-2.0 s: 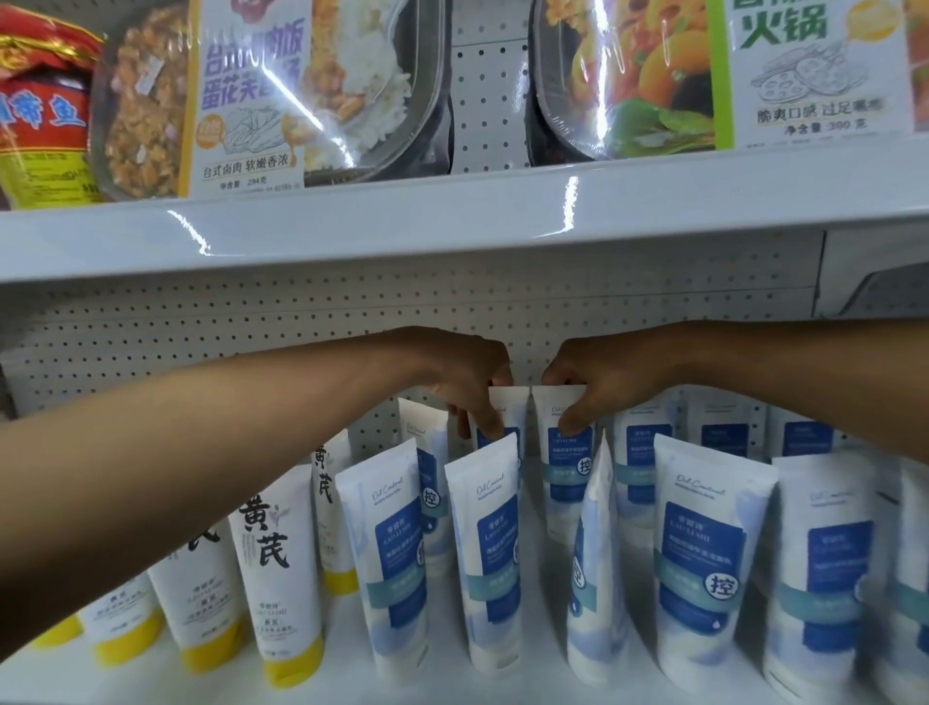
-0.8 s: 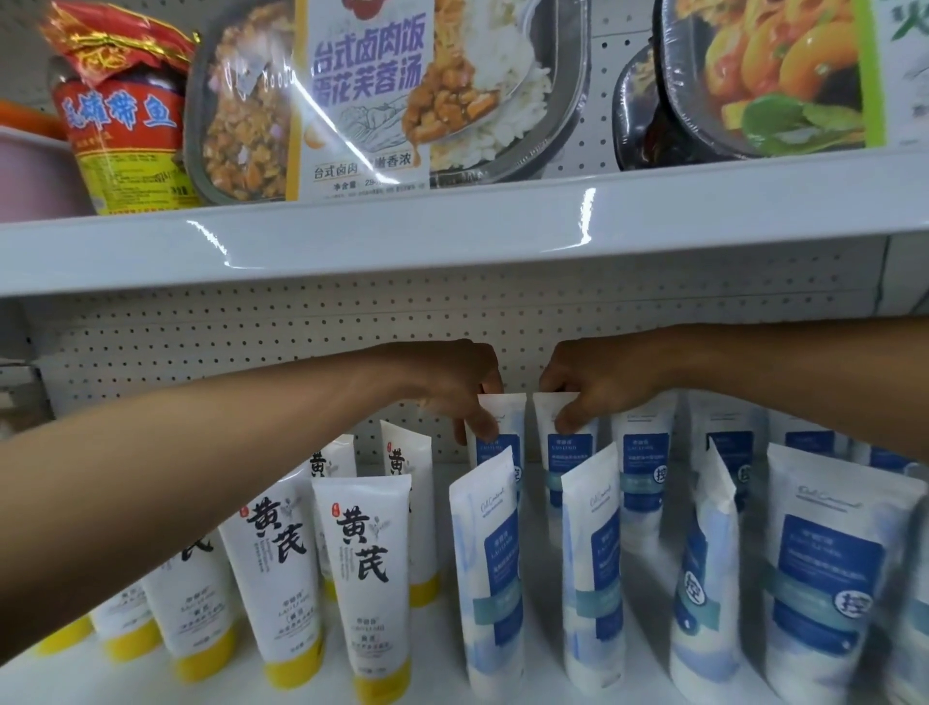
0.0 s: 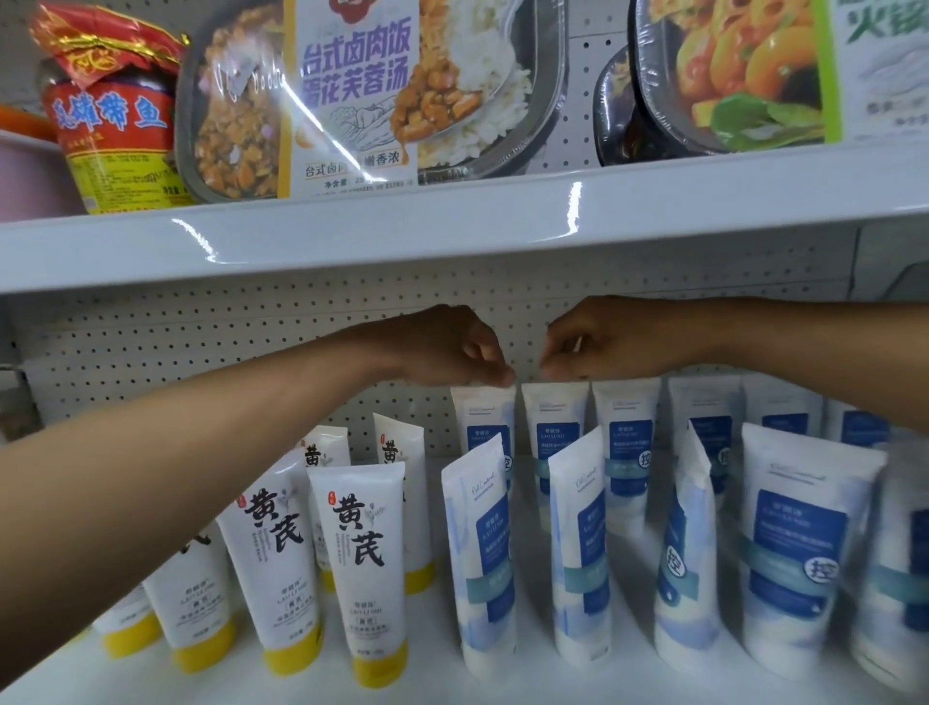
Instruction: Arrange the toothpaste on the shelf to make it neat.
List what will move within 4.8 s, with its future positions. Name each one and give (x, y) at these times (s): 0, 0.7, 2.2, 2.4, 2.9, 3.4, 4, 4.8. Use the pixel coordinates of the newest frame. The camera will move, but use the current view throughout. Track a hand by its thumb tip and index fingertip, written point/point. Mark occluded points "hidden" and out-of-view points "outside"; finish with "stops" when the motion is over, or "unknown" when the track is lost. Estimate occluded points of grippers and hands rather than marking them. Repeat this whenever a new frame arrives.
blue and white tube: (688, 552) (688, 552) (688, 552) (688, 552) (688, 552) (688, 552) (688, 540) (706, 547)
blue and white tube: (900, 574) (900, 574) outside outside outside outside stops
left hand: (518, 376)/(505, 376) (747, 330)/(658, 283) outside/(887, 559) outside/(886, 554) outside/(881, 576) (749, 649)/(649, 572) (724, 624)/(644, 522) (729, 633)/(653, 539)
right hand: (537, 373)/(544, 381) outside/(860, 303) outside outside outside outside (758, 597)/(813, 539) (756, 622)/(814, 553)

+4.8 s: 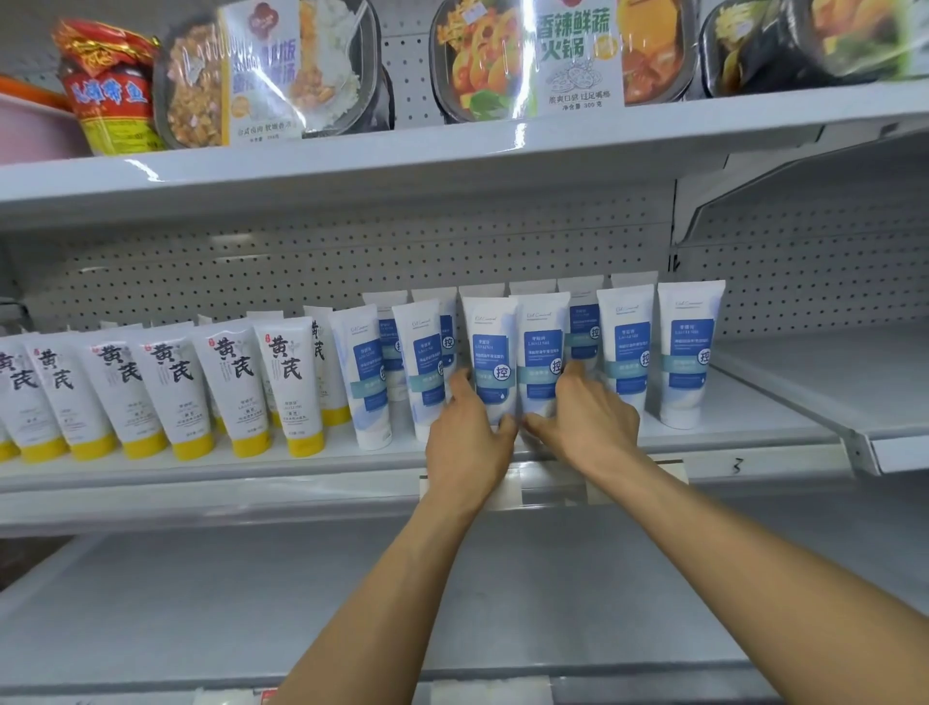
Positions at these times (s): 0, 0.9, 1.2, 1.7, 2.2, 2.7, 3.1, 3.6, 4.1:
left hand: (506, 414)/(469, 367) (519, 409)/(479, 373) (518, 410)/(479, 376) (394, 398)/(359, 371) (366, 338)/(337, 301) (359, 337)/(366, 329) (362, 399)/(326, 337) (382, 417)/(335, 388) (387, 416)/(345, 387)
right hand: (521, 406)/(563, 372) (539, 403)/(579, 375) (541, 413)/(579, 379) (510, 383)/(520, 358) (398, 313)/(385, 286) (393, 324)/(398, 331) (387, 299)/(382, 272) (423, 426)/(441, 396) (411, 417)/(452, 385)

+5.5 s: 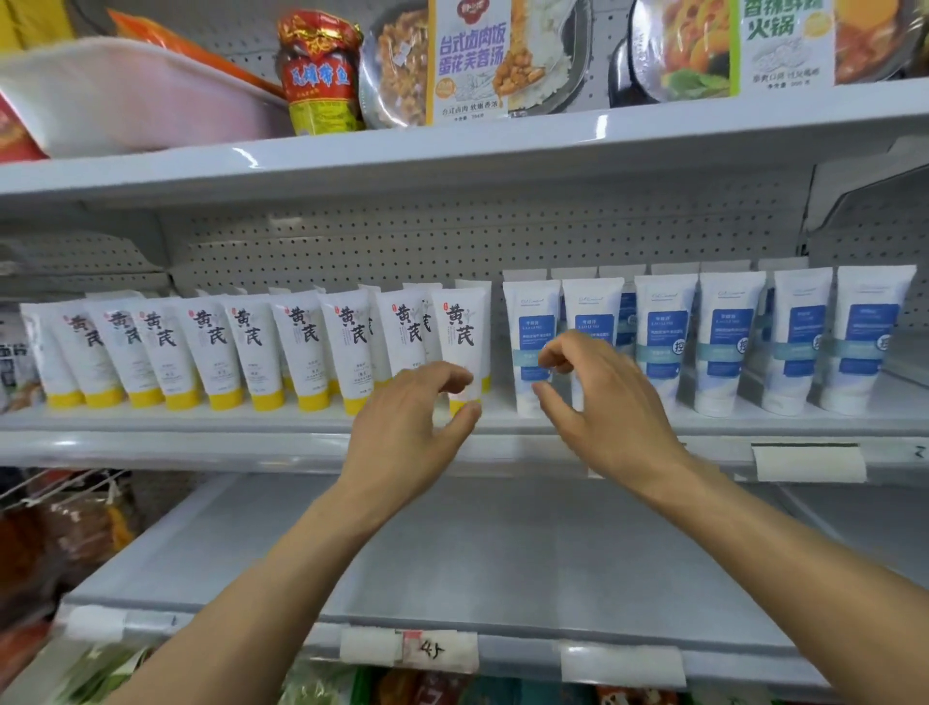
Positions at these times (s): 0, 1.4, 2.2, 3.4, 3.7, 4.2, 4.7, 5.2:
white tube with yellow cap: hidden (442, 282) (436, 296) stops
white tube with yellow cap: hidden (423, 295) (420, 303) (416, 306) (411, 309) (401, 309) (395, 306) (371, 291)
white tube with yellow cap: hidden (377, 313) (377, 313) (377, 313) (381, 307) (383, 308) (385, 308) (364, 287)
left hand: (474, 401)/(471, 376) (429, 288)/(430, 287) (425, 300)/(430, 298) (364, 277)/(382, 272) (371, 304)/(383, 306) (381, 298)/(387, 294) (381, 300)/(386, 297) (370, 255)/(380, 245)
right hand: (538, 384)/(544, 367) (460, 292)/(461, 288) (458, 304)/(456, 296) (420, 276)/(420, 267) (412, 292)/(416, 293) (411, 301)/(409, 298) (411, 301)/(408, 298) (401, 259)/(394, 253)

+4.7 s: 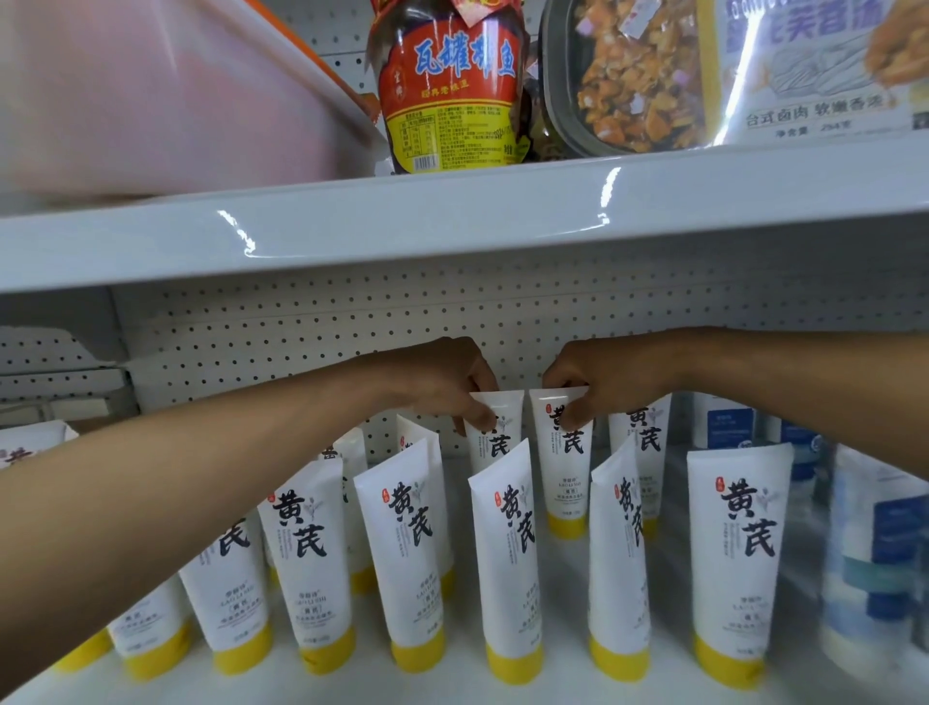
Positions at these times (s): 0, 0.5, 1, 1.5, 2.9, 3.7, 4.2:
white tube with yellow cap: (618, 560) (618, 560) (618, 560) (618, 560) (631, 557) (673, 617) (630, 561)
left hand: (497, 424)/(496, 416) (517, 373)/(534, 353) (664, 464)/(632, 423) (666, 500)/(655, 419) (656, 626)/(584, 540) (540, 646)/(464, 589) (554, 617)/(500, 576)
right hand: (549, 426)/(550, 425) (568, 376)/(552, 364) (700, 428)/(656, 414) (720, 432)/(698, 389) (700, 635)/(766, 589) (753, 649)/(784, 554) (622, 472)/(606, 454)

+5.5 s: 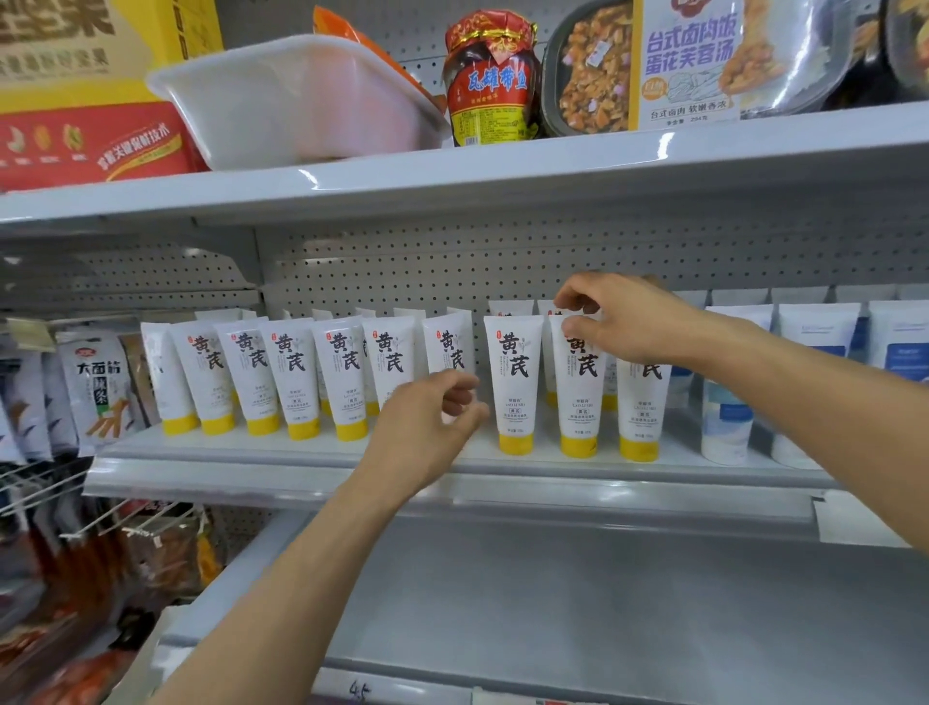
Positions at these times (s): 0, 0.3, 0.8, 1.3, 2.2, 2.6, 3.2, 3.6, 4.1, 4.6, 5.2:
white tube with yellow cap: (511, 308) (511, 308) (511, 308) (504, 346) (498, 344) (502, 346) (502, 338) stops
white tube with yellow cap: hidden (464, 327) (464, 327) (473, 313) (463, 334) (461, 332) (453, 338) (453, 344) (449, 342) (446, 341) (433, 326)
left hand: (484, 404)/(479, 378) (418, 304)/(432, 296) (413, 296)/(429, 291) (463, 327)/(478, 322) (466, 316)/(475, 310) (467, 318)/(473, 316) (412, 329)/(425, 326) (419, 324)/(427, 318) (419, 324)/(426, 319) (421, 322)/(428, 320) (367, 330)/(381, 328)
right hand: (562, 321)/(556, 305) (529, 289)/(524, 291) (463, 281)/(456, 284) (495, 308)/(489, 309) (492, 312)/(486, 312) (492, 314)/(491, 315) (446, 320)/(456, 321) (455, 321)/(460, 321) (453, 321)/(455, 322) (452, 323)/(454, 322) (404, 322)/(411, 322)

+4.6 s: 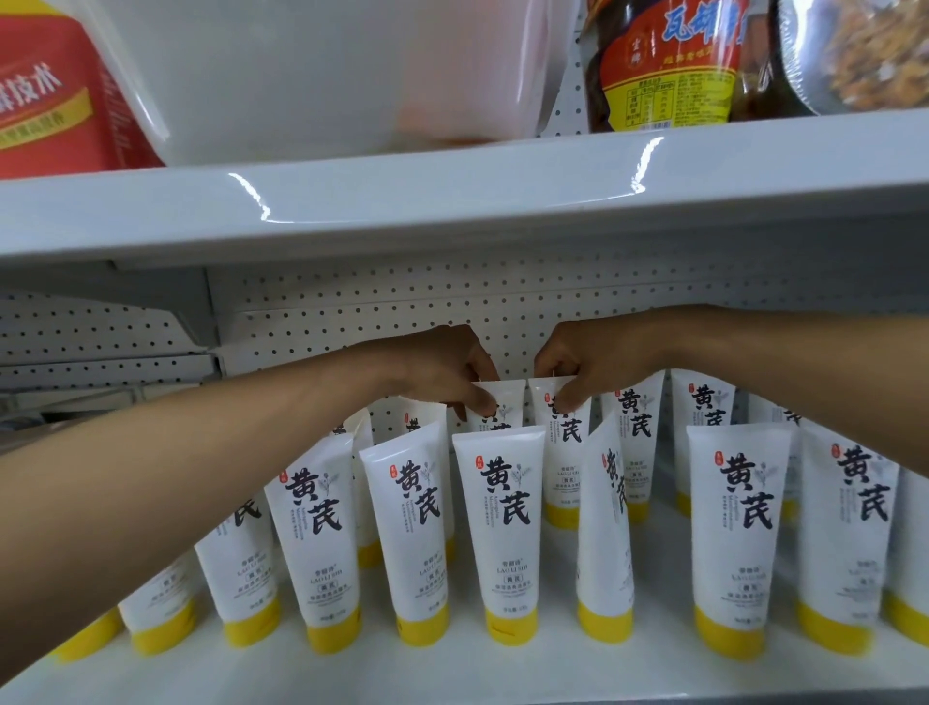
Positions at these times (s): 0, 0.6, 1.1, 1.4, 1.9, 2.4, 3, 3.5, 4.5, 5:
white tube with yellow cap: (562, 445) (550, 424) stops
white tube with yellow cap: (496, 408) (490, 411) (485, 414) (484, 413) (481, 414) (476, 436) stops
white tube with yellow cap: (425, 416) (430, 421) (426, 410) (427, 409) (425, 409) (421, 411) (422, 418) (416, 440) stops
left hand: (497, 408)/(501, 401) (423, 431)/(439, 422) (430, 412)/(435, 402) (431, 411)/(437, 401) (429, 414)/(435, 406) (390, 371)/(406, 366) (351, 429)/(379, 407) (349, 417)/(358, 409) (357, 419)/(365, 414) (353, 400)/(371, 389)
right hand: (552, 409)/(547, 405) (478, 412)/(483, 410) (477, 414)/(480, 414) (477, 416)/(474, 416) (476, 417)/(473, 415) (454, 395)/(447, 379) (400, 407)/(397, 381) (409, 423)/(405, 421) (406, 424)/(406, 424) (394, 420)/(399, 418)

